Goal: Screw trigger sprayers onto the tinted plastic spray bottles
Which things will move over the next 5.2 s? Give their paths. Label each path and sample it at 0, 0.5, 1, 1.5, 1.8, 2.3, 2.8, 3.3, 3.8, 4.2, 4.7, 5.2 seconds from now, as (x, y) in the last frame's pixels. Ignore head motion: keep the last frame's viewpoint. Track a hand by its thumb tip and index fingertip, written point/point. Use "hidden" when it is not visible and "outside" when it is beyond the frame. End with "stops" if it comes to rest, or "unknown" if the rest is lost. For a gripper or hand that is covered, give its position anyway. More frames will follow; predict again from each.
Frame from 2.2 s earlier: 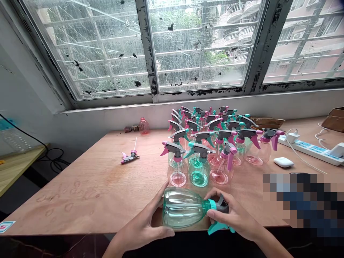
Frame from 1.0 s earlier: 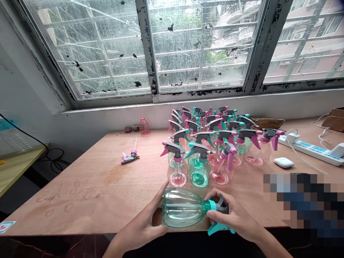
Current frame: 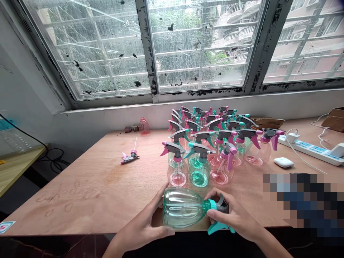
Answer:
left hand: (172, 232)/(167, 182) (171, 232)/(167, 183) (172, 232)/(167, 182) (171, 232)/(167, 183) (170, 226)/(165, 181) (172, 228)/(166, 181) (172, 228)/(166, 181) (172, 232)/(166, 181) (171, 230)/(167, 182) (173, 236)/(165, 181) (171, 229)/(165, 181) (170, 222)/(166, 182)

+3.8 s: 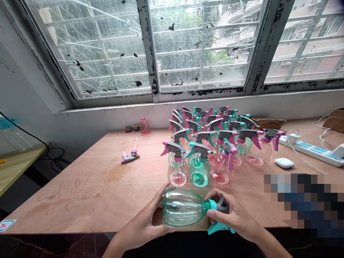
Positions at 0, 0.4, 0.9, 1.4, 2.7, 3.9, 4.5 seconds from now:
left hand: (171, 229)/(167, 182) (173, 235)/(166, 180) (171, 229)/(166, 181) (170, 222)/(166, 182) (173, 233)/(165, 180) (172, 235)/(165, 180) (173, 231)/(165, 181)

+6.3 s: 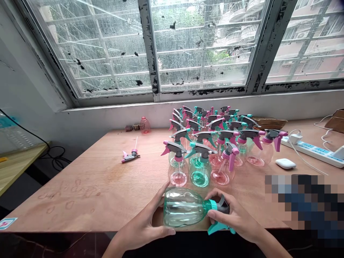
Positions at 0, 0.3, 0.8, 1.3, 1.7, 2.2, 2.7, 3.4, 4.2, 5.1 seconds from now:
left hand: (173, 232)/(167, 181) (173, 234)/(167, 181) (170, 224)/(166, 181) (169, 224)/(167, 181) (171, 229)/(167, 182) (172, 230)/(167, 183) (172, 232)/(166, 182) (172, 228)/(167, 181) (169, 219)/(166, 181) (172, 231)/(167, 181)

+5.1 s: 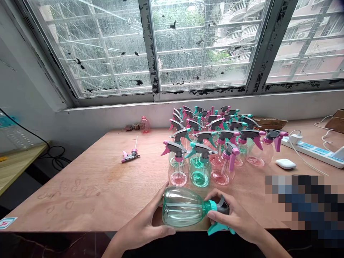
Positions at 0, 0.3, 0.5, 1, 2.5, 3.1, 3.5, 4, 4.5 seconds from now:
left hand: (172, 231)/(167, 181) (170, 224)/(165, 181) (171, 228)/(167, 182) (172, 234)/(168, 182) (171, 224)/(166, 181) (171, 228)/(166, 182) (171, 224)/(166, 181) (171, 227)/(166, 180) (172, 230)/(167, 181)

